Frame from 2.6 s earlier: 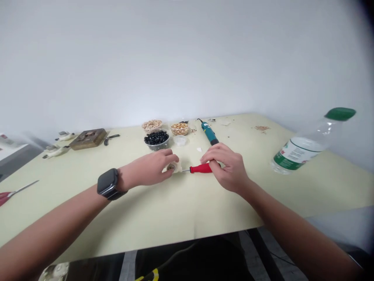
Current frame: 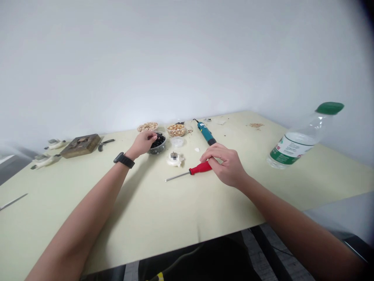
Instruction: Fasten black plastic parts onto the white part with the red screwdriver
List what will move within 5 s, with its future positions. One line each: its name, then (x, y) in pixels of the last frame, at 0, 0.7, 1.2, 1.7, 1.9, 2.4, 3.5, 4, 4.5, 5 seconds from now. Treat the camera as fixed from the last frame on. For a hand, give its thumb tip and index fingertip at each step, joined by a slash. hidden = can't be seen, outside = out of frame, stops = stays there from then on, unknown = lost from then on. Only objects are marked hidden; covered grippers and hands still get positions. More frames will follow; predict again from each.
clear bowl of black plastic parts: (157, 143) (157, 143) (157, 143) (157, 143) (153, 143) (153, 143) (190, 164) (191, 165) stops
left hand: (156, 136)/(157, 140) (158, 137)/(155, 137) (158, 139)/(155, 138) (143, 134)/(138, 136) (147, 140)/(143, 148) (143, 136)/(142, 146) (182, 143)/(180, 154) (182, 144)/(180, 141) (184, 149)/(184, 150) (177, 154)/(180, 157)
right hand: (211, 158)/(203, 164) (211, 157)/(203, 164) (211, 158)/(203, 164) (211, 157)/(204, 163) (211, 157)/(203, 163) (212, 157)/(204, 162) (187, 189)/(204, 157) (188, 188)/(209, 163) stops

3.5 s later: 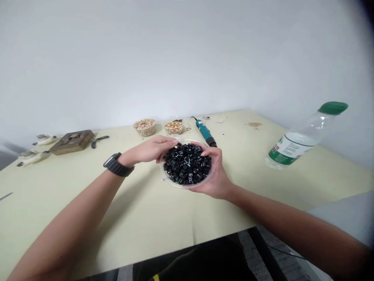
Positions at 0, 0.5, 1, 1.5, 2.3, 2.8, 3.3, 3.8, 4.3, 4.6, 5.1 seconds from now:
left hand: (180, 141)/(177, 153) (180, 143)/(177, 139) (182, 147)/(181, 149) (174, 153)/(177, 156) (179, 155)/(179, 156) (175, 151)/(173, 152) (161, 120)/(148, 133) (147, 119)/(135, 121) (188, 149)/(191, 145) (180, 148)/(183, 151) (178, 145)/(179, 150)
right hand: (184, 189)/(203, 156) (185, 189)/(208, 163) (184, 189)/(208, 162) (184, 188)/(208, 162) (183, 187)/(206, 161) (183, 190)/(206, 161) (184, 187)/(207, 162) (183, 192)/(208, 163) (182, 191)/(202, 163) stops

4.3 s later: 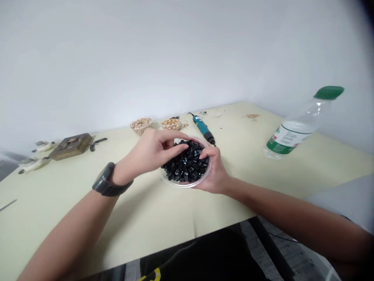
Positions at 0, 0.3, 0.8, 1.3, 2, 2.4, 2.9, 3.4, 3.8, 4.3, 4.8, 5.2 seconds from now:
left hand: (185, 146)/(188, 141) (177, 145)/(181, 148) (176, 143)/(177, 147) (177, 141)/(175, 145) (179, 145)/(180, 146) (180, 151)/(178, 151) (176, 146)/(172, 149) (182, 155)/(184, 156) (174, 148)/(182, 149) (178, 147)/(179, 147) (176, 150)/(177, 150) (176, 151)/(174, 150)

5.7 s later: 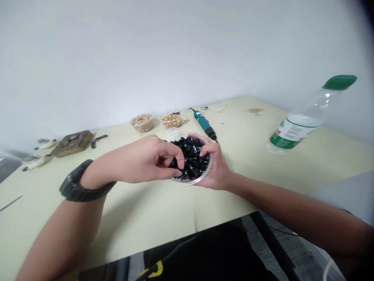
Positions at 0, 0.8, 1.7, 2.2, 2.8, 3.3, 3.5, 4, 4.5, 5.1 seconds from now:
clear bowl of black plastic parts: (187, 158) (188, 158) (187, 156) (187, 156) (186, 158) (185, 158) (184, 158) (176, 165) (139, 153) (137, 152)
left hand: (176, 171)/(181, 172) (178, 166)/(181, 167) (166, 145)/(157, 151) (170, 139)/(161, 144) (169, 136)/(160, 142) (173, 133)/(166, 138) (171, 143)/(158, 157) (160, 147)/(151, 164) (125, 150)/(121, 161) (108, 137)/(124, 144)
right hand: (184, 185)/(201, 156) (184, 184)/(201, 154) (185, 180)/(205, 152) (184, 180)/(204, 152) (184, 183)/(203, 153) (182, 184)/(202, 153) (182, 184)/(203, 151) (180, 192)/(188, 144) (187, 166)/(192, 139) (191, 160)/(191, 143)

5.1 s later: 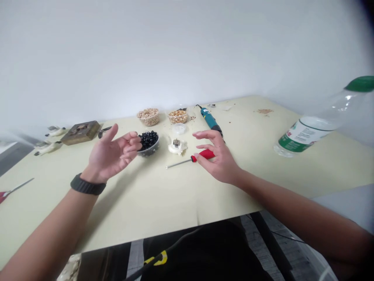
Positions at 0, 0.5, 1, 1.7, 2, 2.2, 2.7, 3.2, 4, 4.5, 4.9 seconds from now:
red-handled screwdriver: (193, 158) (193, 158) (193, 158) (194, 159) (203, 134) (205, 122) (196, 149) (197, 152) (198, 154) stops
small black plastic part: hidden (163, 164) (162, 166) (160, 158) (132, 137) (144, 140) (158, 152) (163, 151) (163, 153) stops
left hand: (117, 127)/(133, 135) (163, 171)/(171, 150) (164, 161)/(170, 158) (163, 160)/(167, 153) (136, 138)/(134, 138) (146, 141)/(145, 139) (161, 151)/(160, 152) (165, 151)/(163, 154) (165, 155)/(165, 154) (165, 157)/(168, 154) (165, 157)/(169, 156)
right hand: (197, 155)/(198, 137) (198, 154)/(196, 142) (199, 154)/(195, 148) (201, 160)/(198, 160) (210, 141)/(208, 140) (208, 133)/(209, 132) (199, 154)/(201, 157) (200, 157)/(203, 158) (201, 158)/(204, 159) (199, 159)/(205, 163) (200, 159)/(204, 163)

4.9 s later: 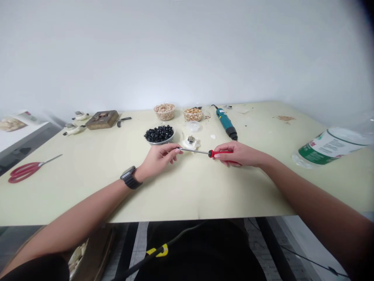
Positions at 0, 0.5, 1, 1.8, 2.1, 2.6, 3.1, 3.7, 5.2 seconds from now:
red-handled screwdriver: (212, 154) (211, 154) (211, 154) (226, 147) (221, 154) (219, 155) (216, 156) (214, 151) (212, 150)
small black plastic part: (179, 148) (179, 149) (179, 150) (193, 140) (189, 149) (186, 147) (183, 146) (182, 144) (181, 143)
left hand: (180, 150)/(183, 150) (180, 151)/(182, 152) (180, 151)/(182, 152) (192, 141)/(195, 143) (185, 149)/(191, 149) (182, 148)/(187, 149) (178, 147)/(185, 147) (178, 146)/(182, 148) (179, 145)/(181, 147)
right hand: (213, 157)/(216, 162) (212, 158)/(216, 162) (212, 158)/(217, 162) (227, 151)/(228, 156) (222, 157)/(226, 163) (220, 158)/(222, 163) (219, 160)/(219, 164) (221, 158)/(217, 153) (222, 158)/(218, 152)

